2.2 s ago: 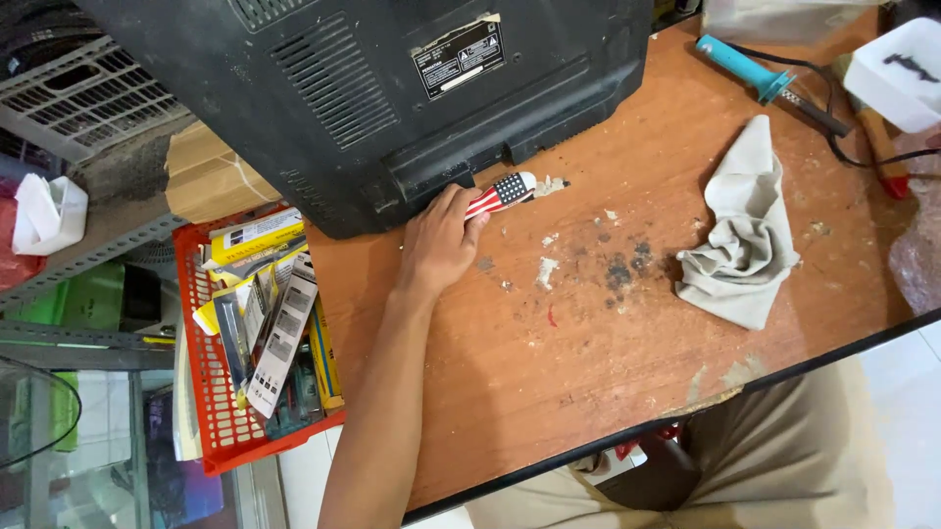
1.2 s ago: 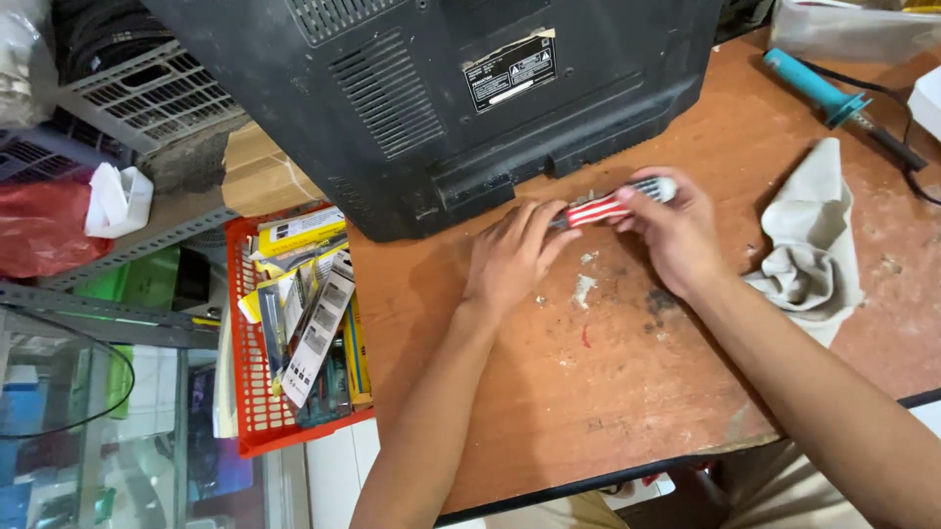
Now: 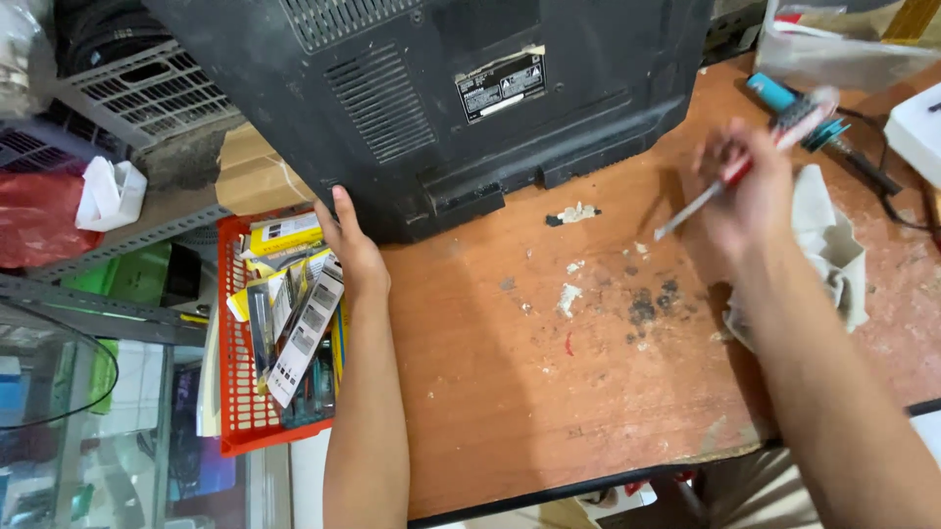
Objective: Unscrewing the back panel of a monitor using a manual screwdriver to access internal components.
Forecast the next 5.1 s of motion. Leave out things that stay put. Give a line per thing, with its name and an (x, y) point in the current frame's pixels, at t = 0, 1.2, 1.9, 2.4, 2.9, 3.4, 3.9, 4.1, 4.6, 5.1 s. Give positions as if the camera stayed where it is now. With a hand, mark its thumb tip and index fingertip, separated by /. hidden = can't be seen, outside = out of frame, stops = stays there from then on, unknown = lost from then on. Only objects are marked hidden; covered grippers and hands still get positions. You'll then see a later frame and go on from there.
black monitor: (463, 91) (545, 250) (535, 300) (538, 285) (544, 302) (537, 266) (539, 275) stops
screwdriver with American flag handle: (747, 162) (813, 164) (745, 203) (741, 202) (806, 173) (786, 312) (790, 320) (721, 320) (673, 306) (690, 314)
left hand: (334, 193)/(319, 180) (332, 307)/(344, 315) (341, 354)/(334, 356) (407, 385)/(370, 396) (551, 447)/(520, 409) (515, 416)/(499, 353) (515, 406)/(488, 382) (519, 404)/(490, 382) (525, 417)/(512, 384) (621, 379)/(619, 287)
right hand: (727, 131)/(741, 148) (755, 175)/(772, 190) (701, 218)/(757, 249) (702, 217)/(746, 237) (744, 201)/(778, 212) (716, 280)/(732, 308) (745, 289)/(742, 331) (665, 297)/(688, 313) (611, 313)/(656, 340) (626, 319)/(667, 342)

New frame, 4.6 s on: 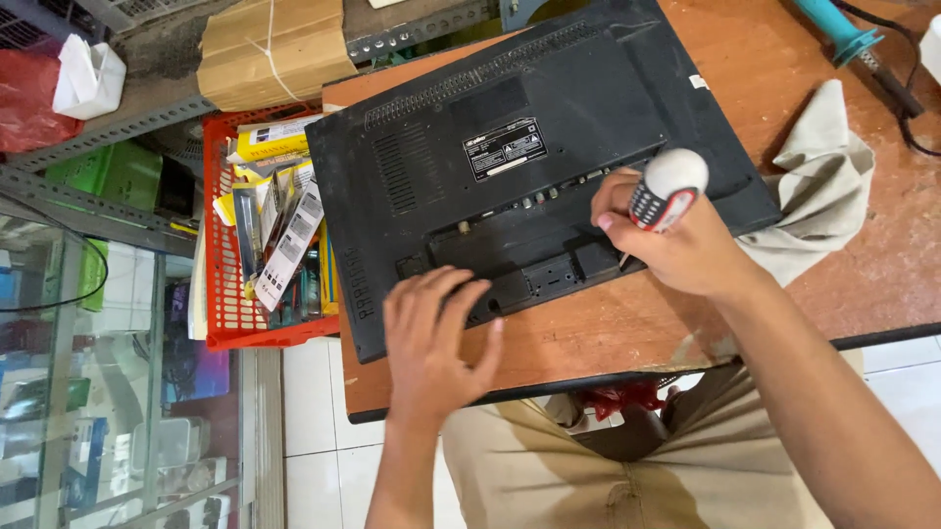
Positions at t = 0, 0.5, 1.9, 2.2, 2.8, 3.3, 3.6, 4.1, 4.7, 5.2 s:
screwdriver with American flag handle: (657, 207) (675, 222) (659, 247) (658, 269) (647, 245) (645, 238) (647, 260) (684, 262) (658, 247) (652, 240)
left hand: (498, 317)/(487, 283) (597, 284)/(605, 185) (615, 261)/(621, 250) (621, 266)/(629, 241) (619, 265)/(616, 248) (625, 262)/(613, 247) (629, 269)/(623, 252) (605, 273)/(617, 258) (626, 262)/(616, 255) (622, 259)/(611, 255)
right hand: (593, 214)/(636, 244) (610, 225)/(648, 251) (652, 195)/(644, 209) (627, 263)/(714, 278) (586, 201)/(626, 239) (605, 162)/(620, 220) (604, 182)/(653, 274) (639, 282)/(706, 307) (625, 225)/(685, 249) (612, 186)/(635, 233)

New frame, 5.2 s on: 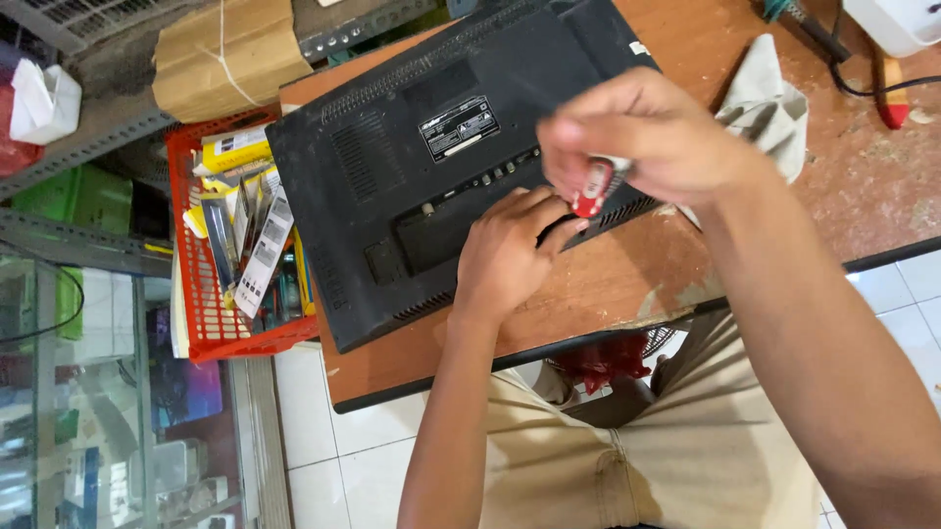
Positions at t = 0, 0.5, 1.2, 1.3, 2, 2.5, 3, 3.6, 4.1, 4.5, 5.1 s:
screwdriver with American flag handle: (594, 188) (606, 185) (602, 202) (613, 189) (595, 180) (595, 181) (591, 189) (588, 185) (597, 178) (591, 187) (587, 187)
right hand: (551, 138)/(580, 184) (557, 116)/(570, 181) (532, 148)/(588, 211) (573, 244)/(647, 229) (549, 220)/(582, 123) (593, 178)/(580, 112) (618, 209)/(554, 140) (621, 171)/(583, 136) (576, 206)/(567, 123) (575, 210)/(565, 147) (584, 185)/(566, 150)

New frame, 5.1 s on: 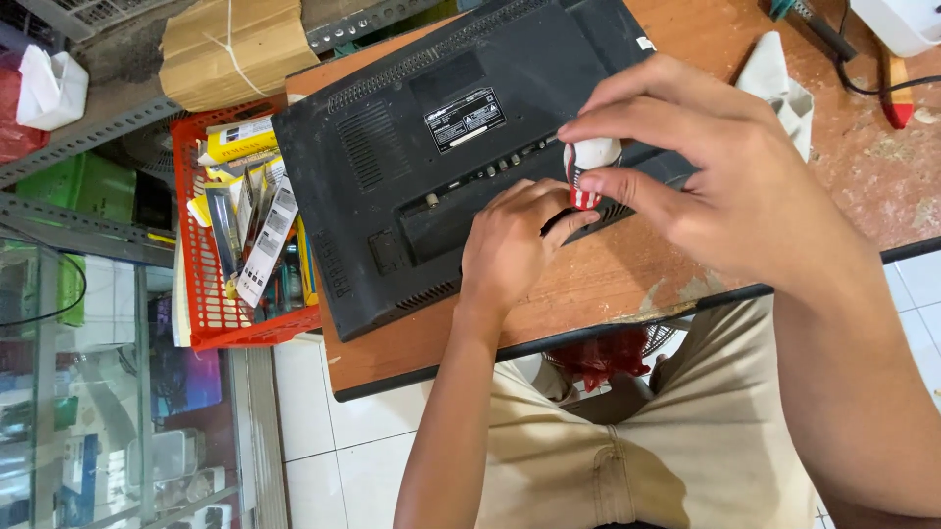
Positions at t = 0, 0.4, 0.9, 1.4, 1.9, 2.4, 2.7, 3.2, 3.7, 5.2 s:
screwdriver with American flag handle: (588, 176) (593, 172) (595, 174) (604, 165) (623, 134) (685, 71) (630, 116) (555, 168) (544, 171) (550, 159)
small screw: hidden hidden hidden hidden hidden (570, 148) (535, 166) hidden hidden hidden
left hand: (595, 217)/(579, 208) (593, 216)/(575, 207) (592, 218)/(575, 209) (601, 220)/(577, 201) (585, 216)/(581, 189) (537, 189)/(552, 161) (524, 180)/(540, 151) (541, 183)/(541, 154) (544, 190)/(549, 169) (551, 197)/(538, 165)
right hand: (585, 174)/(568, 139) (601, 160)/(582, 133) (603, 167)/(584, 140) (608, 148)/(605, 120) (659, 105)/(674, 49) (770, 38)/outside (704, 79)/(729, 47) (608, 158)/(608, 137) (555, 193)/(541, 184) (909, 47)/(893, 44)

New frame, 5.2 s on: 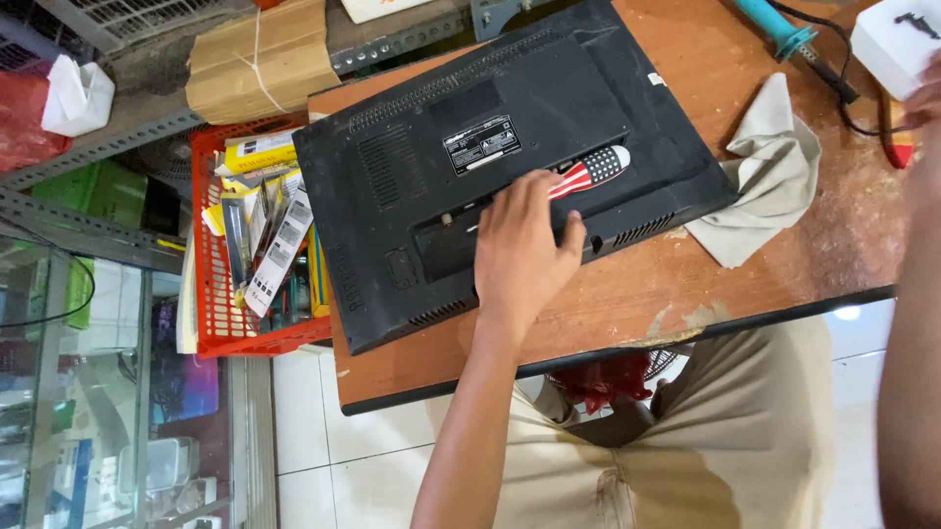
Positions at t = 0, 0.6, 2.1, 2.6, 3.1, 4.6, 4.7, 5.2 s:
screwdriver with American flag handle: (566, 182) (577, 193) (479, 270) (465, 282) (455, 266) (441, 256) (448, 257) (445, 268)
left hand: (566, 218)/(553, 188) (557, 211)/(554, 189) (447, 301)/(434, 277) (448, 302)/(434, 278) (461, 311)/(438, 270) (488, 285)/(459, 254) (480, 292)/(469, 258) (478, 294)/(468, 275)
right hand: (910, 90)/(895, 87) (604, 212)/(604, 213) (447, 289)/(466, 260) (451, 310)/(454, 278) (475, 301)/(448, 295) (488, 278)/(461, 246) (519, 295)/(439, 285) (484, 303)/(392, 291)

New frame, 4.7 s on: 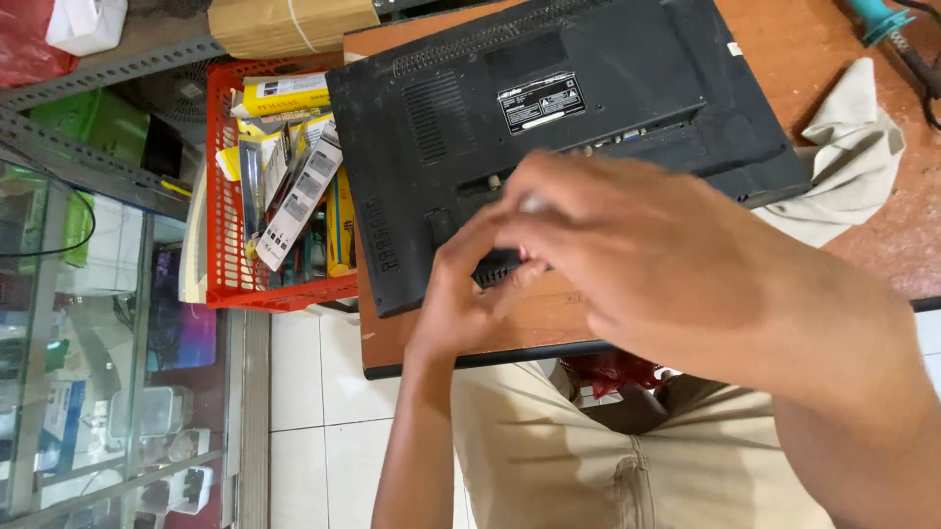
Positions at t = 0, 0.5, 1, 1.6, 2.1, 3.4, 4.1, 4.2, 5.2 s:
screwdriver with American flag handle: (529, 217) (529, 228) (528, 240) (528, 243) (527, 237) (531, 224) (510, 228) (506, 221) (426, 234)
left hand: (543, 262)/(533, 224) (539, 264)/(528, 242) (553, 264)/(538, 236) (548, 256)/(533, 232) (555, 254)/(538, 222) (538, 252)/(530, 250) (530, 251)/(511, 248) (530, 250)/(509, 243) (477, 228)/(455, 207)
right hand: (605, 267)/(517, 248) (570, 271)/(468, 249) (518, 283)/(500, 203) (568, 241)/(475, 202) (569, 256)/(480, 178) (486, 250)/(525, 182) (491, 259)/(490, 188) (494, 254)/(493, 188) (563, 213)/(552, 196)

